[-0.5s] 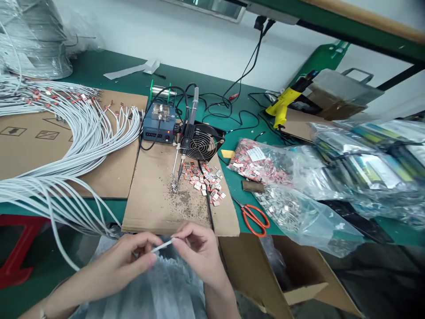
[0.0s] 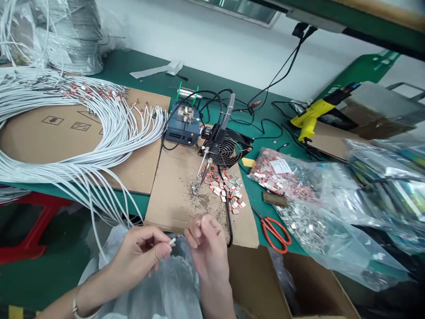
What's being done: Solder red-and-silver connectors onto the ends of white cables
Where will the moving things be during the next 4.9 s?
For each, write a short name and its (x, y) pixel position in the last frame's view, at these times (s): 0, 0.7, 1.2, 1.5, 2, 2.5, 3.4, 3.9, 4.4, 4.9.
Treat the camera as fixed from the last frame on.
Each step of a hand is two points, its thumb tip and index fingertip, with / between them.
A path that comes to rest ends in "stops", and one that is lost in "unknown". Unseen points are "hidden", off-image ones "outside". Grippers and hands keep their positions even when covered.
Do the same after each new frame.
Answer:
white cable: (171, 243) (146, 227) (139, 218) (153, 228) (175, 237) (189, 233) (194, 223) (192, 219) (191, 230) (192, 225)
left hand: (172, 242)/(169, 251) (144, 231)/(145, 237) (139, 219)/(138, 228) (151, 229)/(149, 238) (176, 236)/(175, 247) (183, 232)/(187, 246) (194, 222)/(200, 229) (197, 217)/(192, 228) (186, 225)/(184, 242) (196, 220)/(187, 240)
right hand: (199, 219)/(195, 235) (159, 210)/(156, 224) (142, 214)/(136, 219) (157, 225)/(151, 231) (183, 231)/(175, 239) (192, 232)/(195, 240) (197, 223)/(199, 225) (196, 220)/(198, 217) (195, 229)/(194, 231) (193, 224)/(197, 230)

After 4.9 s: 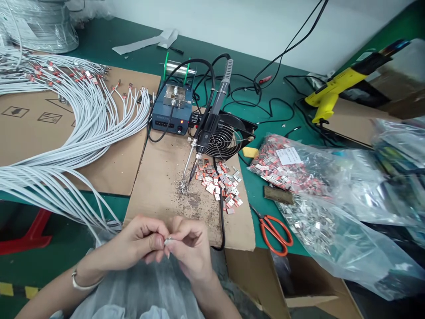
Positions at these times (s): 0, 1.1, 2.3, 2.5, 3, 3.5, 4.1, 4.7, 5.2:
white cable: (167, 242) (169, 232) (140, 217) (143, 210) (144, 209) (147, 209) stops
red-and-silver connector: hidden hidden (205, 192) (202, 194) (192, 190) (192, 186) stops
left hand: (170, 237)/(162, 257) (171, 233)/(168, 241) (179, 194)/(180, 199) (183, 189)/(182, 195) (184, 191)/(188, 194) (186, 189)/(189, 193) stops
right hand: (165, 244)/(170, 250) (200, 219)/(202, 231) (208, 192)/(206, 188) (202, 195)/(202, 197) (192, 186)/(191, 186) stops

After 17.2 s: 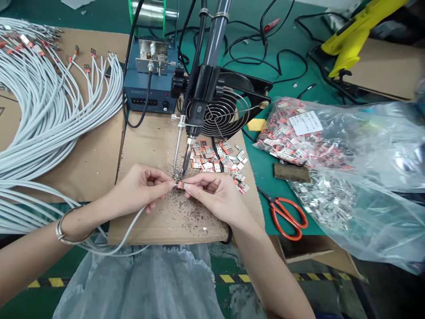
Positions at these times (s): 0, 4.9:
left hand: (175, 186)/(175, 192) (20, 175)/(46, 169)

